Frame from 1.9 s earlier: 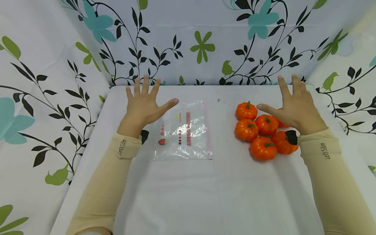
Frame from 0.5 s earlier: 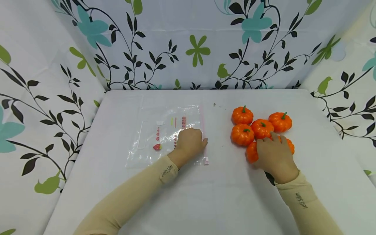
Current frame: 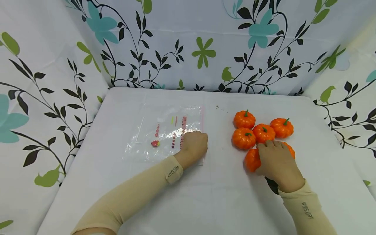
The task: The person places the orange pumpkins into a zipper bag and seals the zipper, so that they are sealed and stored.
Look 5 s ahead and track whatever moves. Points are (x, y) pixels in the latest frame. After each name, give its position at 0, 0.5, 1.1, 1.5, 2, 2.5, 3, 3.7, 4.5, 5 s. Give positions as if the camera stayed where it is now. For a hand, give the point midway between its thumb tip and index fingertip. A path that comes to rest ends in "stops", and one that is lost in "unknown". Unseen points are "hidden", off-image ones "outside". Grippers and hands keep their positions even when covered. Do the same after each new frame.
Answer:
clear zipper bag: (167, 134) (167, 133) (168, 128) (169, 124) (172, 127) (169, 128) stops
small orange pumpkin: (257, 160) (233, 145) (210, 122) (205, 127) (182, 130) (178, 132) (168, 136) stops
small orange pumpkin: (243, 138) (243, 138) (243, 138) (243, 138) (243, 138) (243, 138) (243, 138) (243, 138) (243, 137) (235, 136)
left hand: (198, 144) (195, 139) (193, 129) (194, 127) (197, 131) stops
right hand: (253, 159) (227, 144) (207, 121) (199, 127) (191, 131) (194, 131) (194, 138) (231, 123) (243, 139) (233, 137)

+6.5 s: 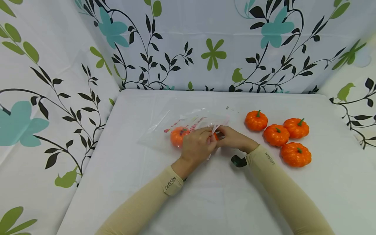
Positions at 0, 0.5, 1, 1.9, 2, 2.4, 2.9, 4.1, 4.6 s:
small orange pumpkin: (180, 137) (174, 135) (168, 136) (162, 136) stops
small orange pumpkin: (211, 138) (193, 136) (189, 137) (182, 139) stops
small orange pumpkin: (256, 121) (256, 121) (256, 121) (256, 121) (256, 121) (256, 121) (256, 121) (254, 120) (236, 130)
right hand: (207, 138) (197, 134) (200, 132) unknown

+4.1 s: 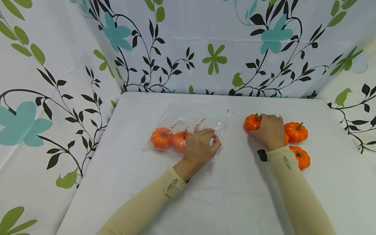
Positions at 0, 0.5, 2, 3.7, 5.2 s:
small orange pumpkin: (254, 123) (236, 132) hidden (181, 122) (181, 122)
right hand: (252, 125) (234, 133) unknown

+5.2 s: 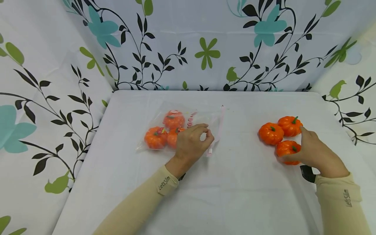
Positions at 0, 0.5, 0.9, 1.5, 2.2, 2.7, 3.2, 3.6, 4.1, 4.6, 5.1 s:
small orange pumpkin: (174, 120) (174, 120) (174, 120) (174, 120) (174, 120) (174, 120) (174, 120) (174, 120) (167, 118) (162, 120) (162, 120)
small orange pumpkin: (288, 152) (288, 151) (274, 158) (233, 143) (209, 131) (198, 127) (196, 125) (196, 125) (188, 117) (183, 116) (183, 116)
right hand: (286, 141) (287, 154) (270, 158) (231, 142) (205, 135) (196, 128) (203, 128) (206, 134) (198, 127) (196, 126) (231, 124)

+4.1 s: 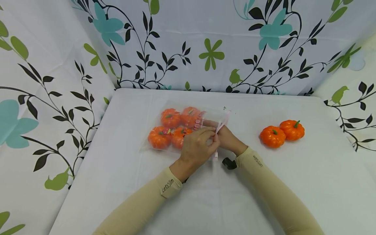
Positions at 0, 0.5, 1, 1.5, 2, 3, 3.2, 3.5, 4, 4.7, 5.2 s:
small orange pumpkin: (273, 136) (273, 136) (273, 136) (273, 136) (271, 137) (241, 134) (230, 132) (218, 131) (210, 129) (206, 126) (202, 124)
right hand: (200, 128) (199, 127) (234, 126) (266, 130) (270, 136) (239, 134) (228, 132) (217, 131) (212, 130) (207, 128) (209, 127)

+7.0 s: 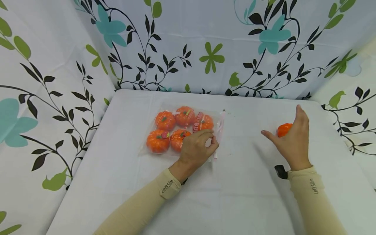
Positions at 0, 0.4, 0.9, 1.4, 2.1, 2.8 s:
small orange pumpkin: (288, 132) (288, 132) (289, 134) (279, 132) (238, 132) (214, 141)
right hand: (275, 120) (293, 126) (290, 134) (279, 132) (237, 133) (212, 141)

